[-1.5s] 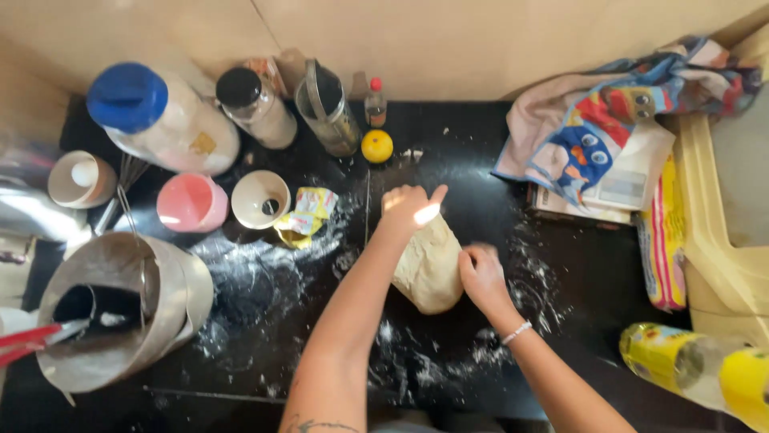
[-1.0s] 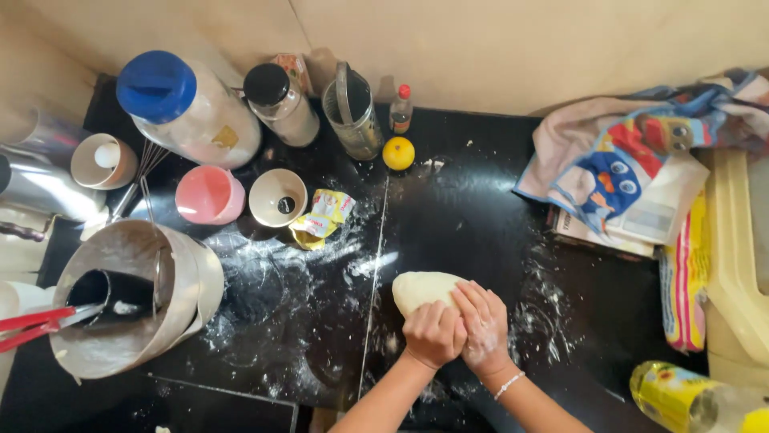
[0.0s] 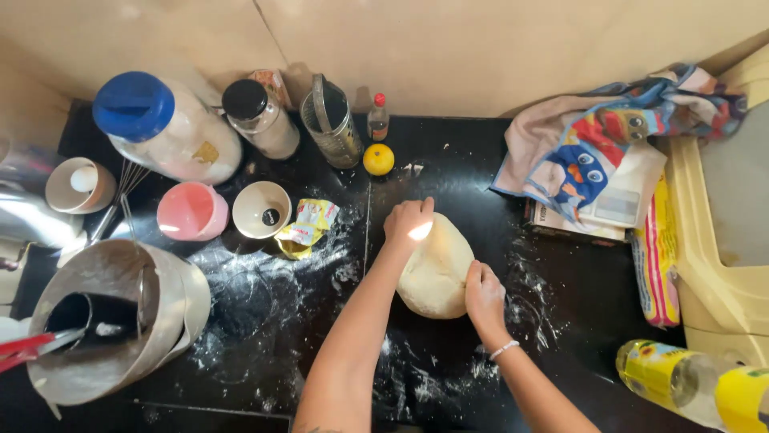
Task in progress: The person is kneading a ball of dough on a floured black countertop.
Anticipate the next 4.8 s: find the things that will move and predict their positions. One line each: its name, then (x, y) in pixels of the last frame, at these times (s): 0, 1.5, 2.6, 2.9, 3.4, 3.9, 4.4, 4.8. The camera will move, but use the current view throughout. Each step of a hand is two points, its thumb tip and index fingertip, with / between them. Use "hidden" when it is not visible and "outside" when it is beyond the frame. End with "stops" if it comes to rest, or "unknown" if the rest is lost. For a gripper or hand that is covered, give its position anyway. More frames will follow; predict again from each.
ball of pale dough: (435, 268) (423, 271) (425, 254) (430, 259) (428, 313) (424, 267) (418, 257) (421, 290)
left hand: (431, 201)/(427, 216) (431, 197)/(416, 206) (453, 205)/(446, 216) (438, 182)/(433, 194) (460, 306)/(450, 329) (457, 253)/(445, 268) (436, 172)/(443, 184) (433, 242)/(426, 256)
right hand: (475, 262)/(469, 268) (450, 259)/(449, 274) (466, 223)/(463, 214) (468, 239)/(464, 244) (458, 310)/(449, 285) (457, 252)/(455, 229) (451, 258)/(453, 243) (438, 238)/(424, 224)

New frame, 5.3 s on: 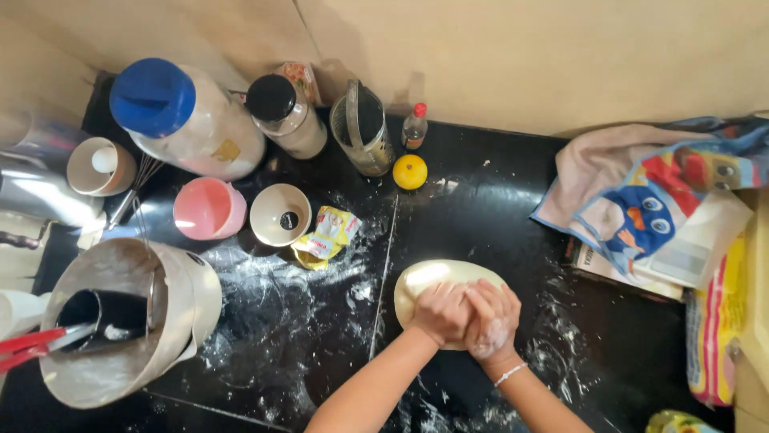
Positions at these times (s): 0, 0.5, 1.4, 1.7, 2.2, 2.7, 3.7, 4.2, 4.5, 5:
ball of pale dough: (447, 301) (462, 253) (456, 314) (465, 279) (445, 280) (458, 331) (445, 282) (449, 341) (453, 299) (458, 268)
left hand: (474, 290)/(470, 297) (491, 208)/(485, 216) (483, 333)/(469, 340) (479, 245)/(472, 259) (455, 200)/(437, 215) (487, 372)/(476, 375) (455, 216)/(447, 228) (479, 363)/(469, 362) (490, 280)/(478, 285) (476, 175)/(473, 195)
right hand: (477, 312)/(469, 294) (499, 228)/(499, 214) (489, 345)/(479, 304) (503, 245)/(491, 233) (486, 274)/(483, 278) (491, 365)/(477, 321) (488, 286)/(485, 285) (478, 364)/(469, 336) (486, 277)/(483, 262) (501, 262)/(506, 254)

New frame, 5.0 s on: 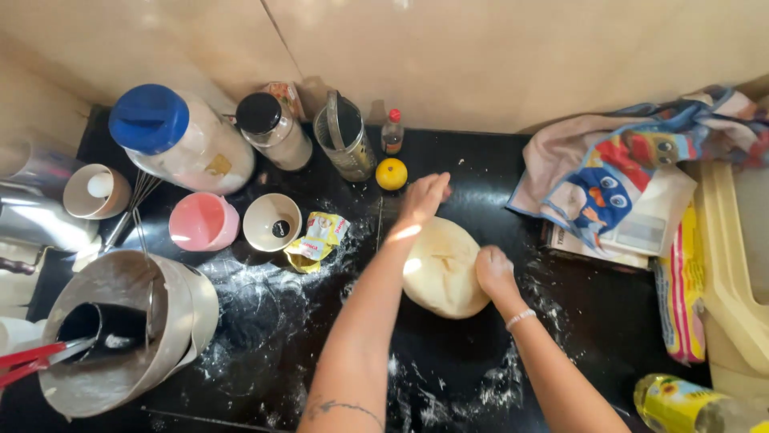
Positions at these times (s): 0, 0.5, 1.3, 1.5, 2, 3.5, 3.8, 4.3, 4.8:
ball of pale dough: (445, 268) (433, 333) (453, 255) (432, 283) (439, 334) (451, 319) (449, 281) (450, 287) (454, 288)
left hand: (449, 175)/(449, 195) (477, 348)/(466, 354) (501, 211)/(483, 221) (447, 204)/(434, 215) (455, 371)/(445, 368) (476, 340)/(466, 344) (463, 262)/(460, 261) (424, 200)/(435, 201) (427, 216)/(443, 235)
right hand: (483, 259)/(487, 251) (474, 346)/(459, 318) (487, 243)/(491, 239) (464, 297)/(465, 302) (459, 373)/(451, 347) (481, 340)/(472, 310) (478, 258)/(479, 237) (482, 287)/(488, 284) (461, 213)/(448, 227)

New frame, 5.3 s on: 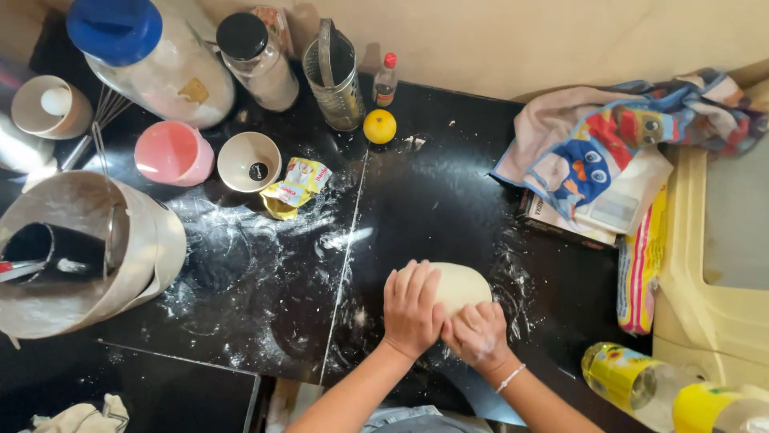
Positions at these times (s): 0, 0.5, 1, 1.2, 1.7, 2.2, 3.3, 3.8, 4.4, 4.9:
ball of pale dough: (449, 295) (443, 243) (440, 243) (438, 245) (420, 244) (423, 243) (418, 251) (417, 261) (420, 249) (436, 262)
left hand: (440, 303)/(438, 272) (445, 209)/(440, 202) (432, 193)/(433, 186) (403, 215)/(388, 206) (414, 285)/(421, 243) (445, 286)/(443, 256) (432, 308)/(433, 282) (433, 319)/(432, 294) (429, 305)/(431, 288) (427, 316)/(432, 304)
right hand: (444, 319)/(461, 331) (465, 213)/(471, 231) (489, 227)/(484, 238) (485, 246)/(486, 244) (466, 257)/(469, 266) (425, 167)/(422, 194) (425, 193)/(434, 220) (428, 223)/(428, 241) (352, 206)/(365, 213) (423, 273)/(439, 283)

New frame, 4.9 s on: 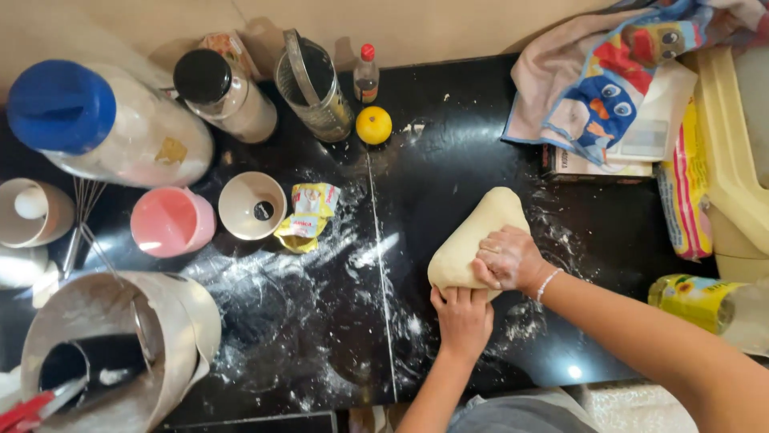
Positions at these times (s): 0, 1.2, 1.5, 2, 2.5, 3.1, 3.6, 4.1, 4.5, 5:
ball of pale dough: (479, 247) (484, 230) (481, 222) (471, 215) (473, 244) (467, 270) (451, 205) (461, 230) (469, 274) (447, 212)
left hand: (484, 301)/(486, 289) (446, 286)/(443, 269) (476, 268)/(469, 251) (469, 131)/(457, 154) (482, 165)/(460, 145) (485, 305)/(482, 267) (456, 155)/(446, 160) (470, 164)/(455, 156) (498, 310)/(484, 266) (454, 179)/(448, 157)
right hand: (473, 263)/(490, 267) (486, 269)/(504, 266) (484, 218)/(504, 229) (464, 207)/(477, 216) (490, 199)/(482, 207) (489, 301)/(480, 265) (470, 151)/(461, 159) (473, 181)/(467, 179) (485, 308)/(478, 274) (456, 182)/(458, 172)

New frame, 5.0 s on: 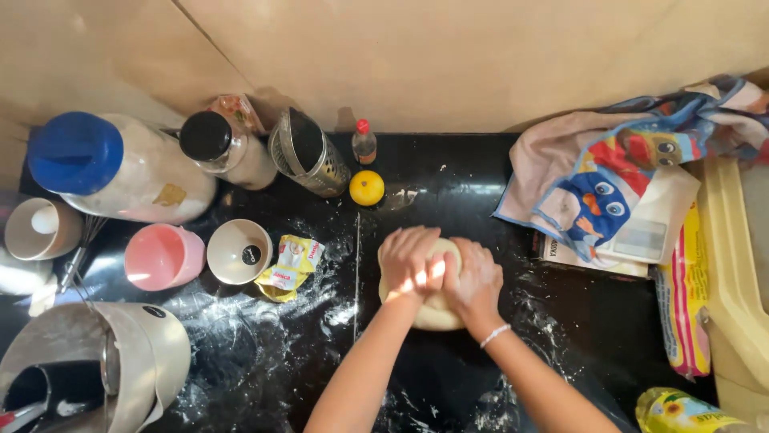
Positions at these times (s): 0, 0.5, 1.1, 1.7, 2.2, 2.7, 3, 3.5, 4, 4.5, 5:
ball of pale dough: (433, 285) (428, 284) (422, 377) (438, 292) (440, 291) (444, 377) (439, 347) (452, 272) (435, 333) (426, 362) (427, 287)
left hand: (441, 257)/(440, 231) (444, 212)/(438, 223) (440, 418)/(443, 366) (469, 237)/(459, 213) (456, 211)/(441, 231) (471, 409)/(465, 396) (469, 351)/(459, 360) (481, 206)/(465, 217) (447, 286)/(438, 286) (451, 406)/(441, 399) (454, 241)/(442, 249)
right hand: (446, 256)/(451, 244) (461, 277)/(460, 287) (446, 412)/(442, 370) (484, 247)/(482, 234) (479, 298)/(470, 304) (472, 401)/(457, 363) (473, 353)/(462, 316) (486, 230)/(482, 235) (477, 273)/(458, 270) (452, 409)/(439, 372) (466, 242)/(457, 242)

